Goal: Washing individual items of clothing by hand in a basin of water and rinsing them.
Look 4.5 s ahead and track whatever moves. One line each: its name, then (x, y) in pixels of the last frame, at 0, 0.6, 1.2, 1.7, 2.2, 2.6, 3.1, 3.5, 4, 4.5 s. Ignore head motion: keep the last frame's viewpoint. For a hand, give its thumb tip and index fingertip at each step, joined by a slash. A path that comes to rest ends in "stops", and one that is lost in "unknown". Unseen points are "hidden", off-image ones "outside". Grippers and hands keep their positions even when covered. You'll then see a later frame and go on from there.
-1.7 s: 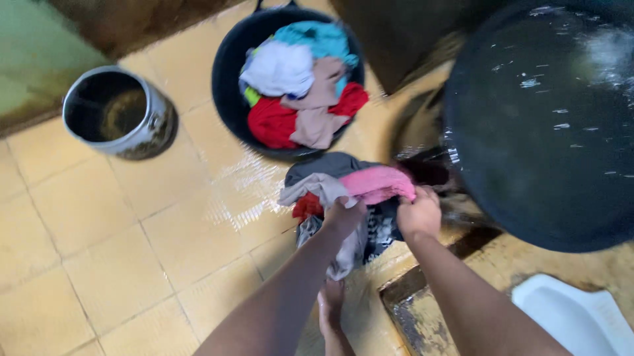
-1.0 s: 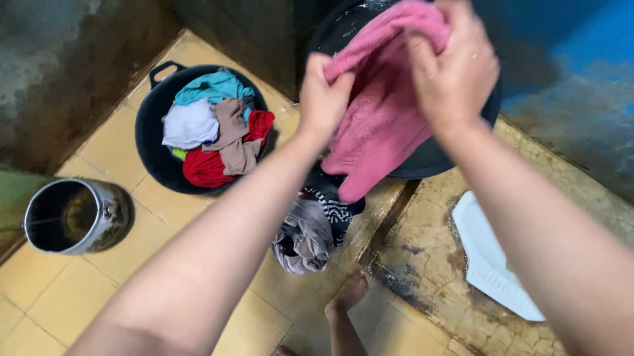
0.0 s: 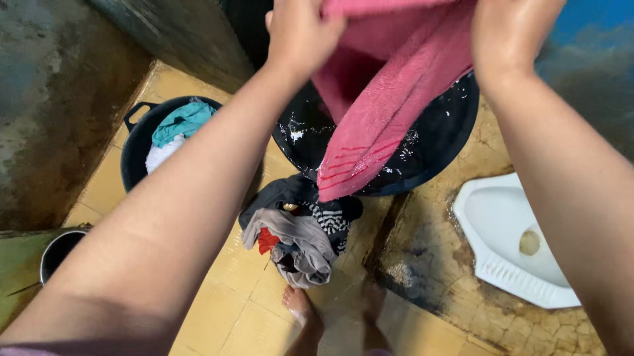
pink towel: (391, 84) (355, 90) (368, 97) (366, 66) (399, 78) (393, 80) (356, 73) (392, 75) (356, 118) (221, 162)
left hand: (339, 11)/outside (338, 173)/(354, 133) (356, 146)/(350, 143) (371, 123)/(304, 77) (402, 78)/(371, 22) (377, 40)/(366, 23) (353, 18)/(381, 33) (390, 62)/(378, 75) (348, 92)/(343, 97) (189, 144)/(224, 153)
right hand: (488, 24)/(488, 14) (380, 151)/(365, 129) (380, 132)/(381, 130) (399, 6)/(391, 17) (428, 61)/(392, 91) (412, 64)/(374, 68) (369, 49)/(354, 36) (335, 127)/(329, 117) (317, 167)/(309, 157) (240, 130)/(230, 130)

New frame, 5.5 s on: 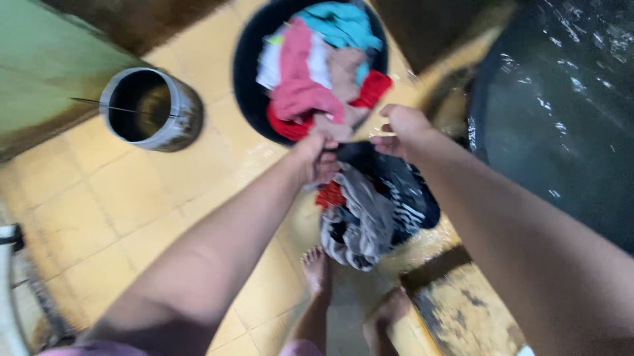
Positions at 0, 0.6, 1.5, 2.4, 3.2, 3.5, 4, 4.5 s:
beige garment with dark and blue panels: (357, 218) (356, 185) (413, 171) outside hidden outside (607, 97) outside
left hand: (331, 133)/(337, 146) (351, 173)/(346, 182) (387, 86)/(395, 109) outside outside (492, 53)/(550, 34) (456, 107)/(478, 73) outside
right hand: (383, 110)/(382, 117) (395, 179)/(394, 178) (421, 151)/(394, 154) outside outside outside (617, 114)/(624, 57) outside

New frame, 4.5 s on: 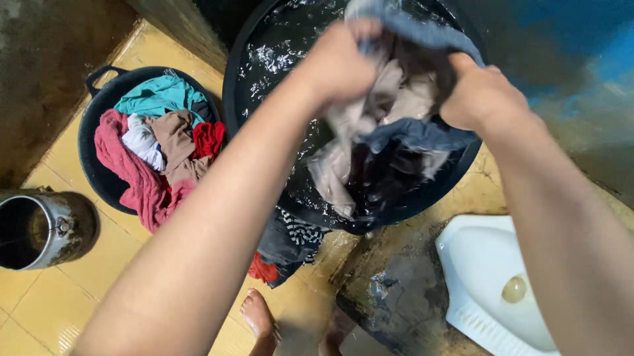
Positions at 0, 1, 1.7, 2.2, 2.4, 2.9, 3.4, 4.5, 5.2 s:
beige garment with dark and blue panels: (391, 119) (345, 112) (424, 106) (496, 73) (480, 116) (408, 144) (390, 131) (277, 215) (175, 136)
left hand: (382, 56)/(383, 25) (327, 176)/(337, 157) (367, 100)/(355, 49) (365, 81)/(368, 64) (451, 94)/(466, 34) (353, 37)/(387, 87) (334, 48)/(350, 54) (391, 165)/(382, 163) (111, 99)/(163, 104)
right hand: (459, 109)/(457, 54) (390, 139)/(398, 123) (503, 34)/(491, 37) unknown

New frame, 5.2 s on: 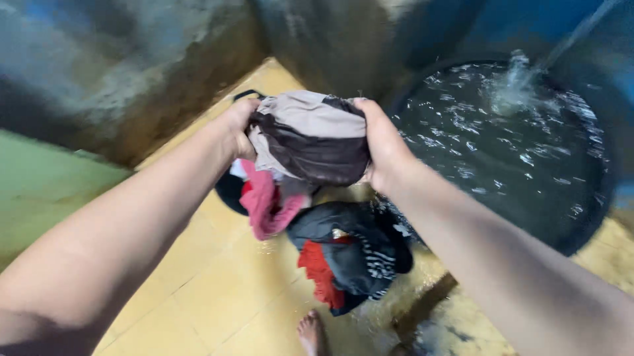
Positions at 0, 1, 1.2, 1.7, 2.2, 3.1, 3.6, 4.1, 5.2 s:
beige garment with dark and blue panels: (309, 138) (262, 111) stops
dark grey garment: (342, 247) (342, 247) (342, 247) (342, 247) (354, 230) (474, 155) (570, 40) (533, 76) (548, 139)
left hand: (276, 104)/(308, 114) (274, 179)/(281, 187) (311, 218)/(311, 221) (343, 255)/(335, 236) (351, 220)/(351, 225) (379, 100)/(389, 77) outside (390, 63)/(400, 49) (494, 91)/(491, 82)
right hand: (358, 102)/(331, 113) (347, 171)/(354, 176) (354, 198)/(357, 200) (375, 238)/(377, 242) (360, 252)/(365, 227) (600, 4)/(583, 35) unknown

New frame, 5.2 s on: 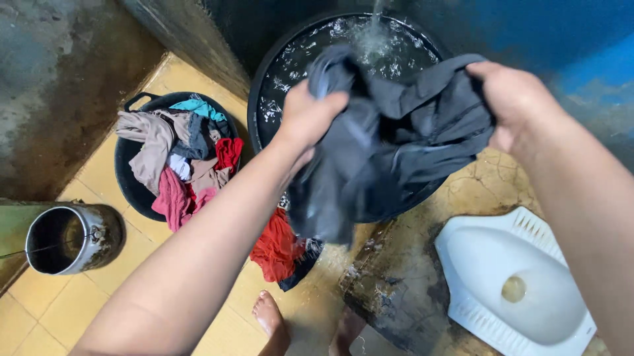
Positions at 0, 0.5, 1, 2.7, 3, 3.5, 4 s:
dark grey garment: (381, 138) (372, 149) (366, 155) (380, 129) (367, 135) (375, 134) (376, 166)
left hand: (342, 102)/(342, 91) (250, 135)/(252, 117) (333, 215)/(340, 187) unknown
right hand: (470, 66)/(446, 76) (516, 115)/(488, 92) (435, 138)/(425, 113) (478, 130)/(459, 111) (440, 134)/(445, 96) (389, 148)/(388, 116) (395, 140)/(399, 135)

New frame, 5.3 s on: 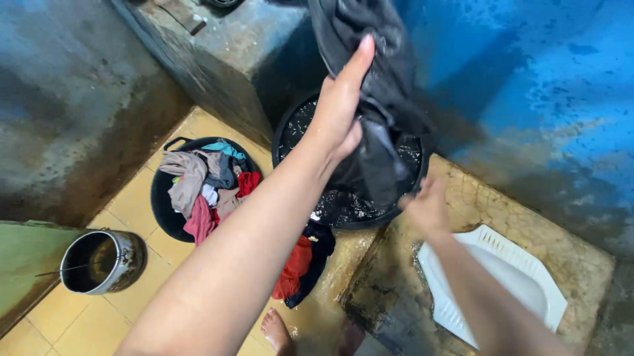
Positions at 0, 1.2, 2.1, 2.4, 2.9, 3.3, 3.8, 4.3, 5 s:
dark grey garment: (376, 94) (354, 172) (346, 168) (325, 171) (347, 168) (330, 168) (319, 152) (337, 137) (205, 157)
left hand: (369, 46)/(384, 41) (311, 180)/(303, 170) (315, 150)/(333, 148) (312, 154)/(331, 149) (300, 146)/(328, 138) (336, 160)/(352, 169) (360, 131)/(357, 139) (361, 83)/(359, 104) (176, 135)/(197, 153)
right hand: (402, 193)/(426, 169) (367, 168)/(356, 165) (391, 168)/(366, 158) (372, 169)/(341, 177) (383, 163)/(354, 160) (342, 175)/(337, 168) (284, 198)/(286, 193) (286, 176)/(288, 168) (226, 141)/(224, 137)

